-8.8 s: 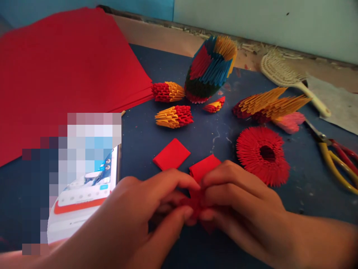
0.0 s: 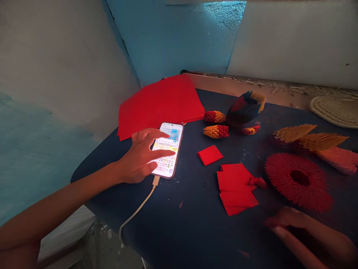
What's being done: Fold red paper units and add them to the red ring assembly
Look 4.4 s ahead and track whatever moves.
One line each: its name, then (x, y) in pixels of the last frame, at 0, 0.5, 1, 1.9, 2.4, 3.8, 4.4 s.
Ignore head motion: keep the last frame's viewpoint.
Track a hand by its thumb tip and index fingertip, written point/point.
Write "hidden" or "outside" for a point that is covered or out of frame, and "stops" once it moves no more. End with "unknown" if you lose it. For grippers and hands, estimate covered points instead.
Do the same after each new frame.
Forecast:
red paper piece folded into a unit: hidden hidden hidden (267, 219) (270, 226) (272, 224) (280, 227)
left hand: (158, 164)/(173, 156) (147, 154)/(164, 152) (155, 140)/(165, 129) (280, 219)/(273, 213) (267, 227)/(263, 219) (263, 221)/(262, 222) (282, 225)/(273, 207)

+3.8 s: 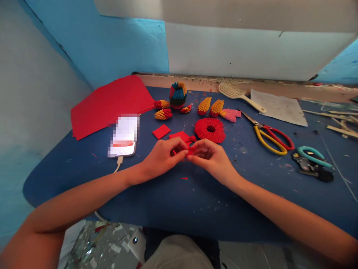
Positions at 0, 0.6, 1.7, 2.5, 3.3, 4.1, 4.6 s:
red paper piece folded into a unit: (190, 152) (189, 149) (189, 152) (188, 163) (191, 167) (189, 164) (181, 161)
left hand: (187, 153)/(187, 154) (186, 145)/(188, 142) (190, 153)/(189, 154) (189, 163)/(188, 168) (185, 166)/(179, 175) (185, 163)/(182, 173) (183, 149)/(186, 160)
right hand: (188, 158)/(193, 149) (192, 157)/(192, 147) (191, 154)/(192, 151) (191, 160)/(189, 161) (193, 162)/(189, 166) (193, 162)/(190, 163) (191, 166)/(182, 155)

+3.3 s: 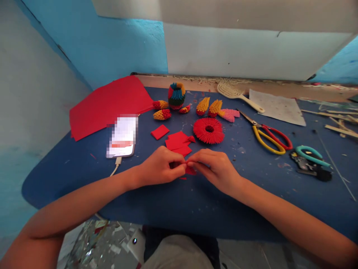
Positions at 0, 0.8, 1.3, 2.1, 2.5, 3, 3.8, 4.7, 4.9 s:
red paper piece folded into a unit: (189, 167) (187, 164) (179, 160) (189, 153) (191, 154) (190, 159) (192, 154) (189, 156) (189, 156)
left hand: (184, 166)/(177, 175) (183, 163)/(181, 173) (181, 149)/(184, 160) (182, 156)/(182, 166) (187, 160)/(190, 159) (189, 163)/(188, 166) (190, 158)/(191, 160) (187, 154)/(188, 158) (186, 157)/(188, 161)
right hand: (191, 162)/(187, 166) (191, 162)/(189, 163) (189, 166)/(181, 155) (191, 159)/(193, 151) (194, 155)/(192, 155) (193, 160)/(193, 161) (196, 153)/(195, 152) (190, 161)/(189, 158) (190, 158)/(189, 159)

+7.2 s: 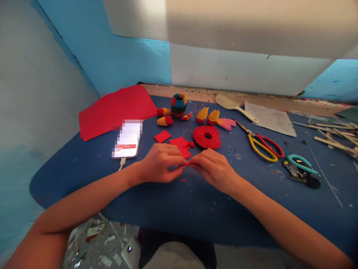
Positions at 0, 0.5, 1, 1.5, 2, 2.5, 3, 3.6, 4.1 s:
red paper piece folded into a unit: (187, 163) (195, 149) (223, 137) (218, 131) (197, 151) (199, 153) (199, 160) (196, 160) (196, 158)
red origami ring assembly: (207, 137) (207, 137) (209, 138) (210, 134) (187, 165) (184, 165) (184, 167) stops
left hand: (184, 166)/(184, 166) (180, 155)/(180, 147) (183, 148)/(184, 143) (182, 143)/(184, 134) (187, 161)/(191, 148) (191, 163)/(189, 157) (192, 168)/(192, 161) stops
right hand: (192, 165)/(190, 164) (197, 153)/(196, 153) (222, 138)/(222, 138) (218, 133)/(218, 134) (199, 155)/(198, 155) (201, 153)/(206, 161) (201, 159)/(208, 167) (197, 162)/(194, 166) (197, 161)/(192, 157)

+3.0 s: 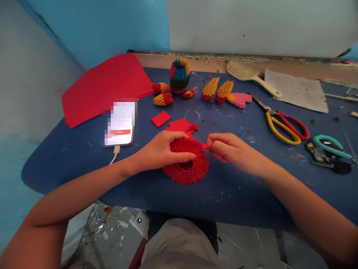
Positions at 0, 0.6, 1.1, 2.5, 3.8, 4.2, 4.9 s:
red origami ring assembly: (186, 161) (188, 164) (188, 162) (186, 157) (174, 159) stops
small red folded paper units: (194, 128) (194, 128) (194, 128) (194, 128) (195, 127) (207, 132) (201, 144)
left hand: (197, 157)/(197, 148) (198, 160)/(197, 150) (196, 160)/(197, 148) (194, 154)/(192, 139) (189, 155)/(189, 145) (190, 153)/(190, 142) (190, 155)/(191, 142)
right hand: (208, 146)/(217, 155) (203, 149)/(199, 154) (203, 148)/(196, 144) (200, 144)/(204, 138) (199, 129)/(199, 127) (208, 135)/(205, 137) (203, 141)/(203, 142)

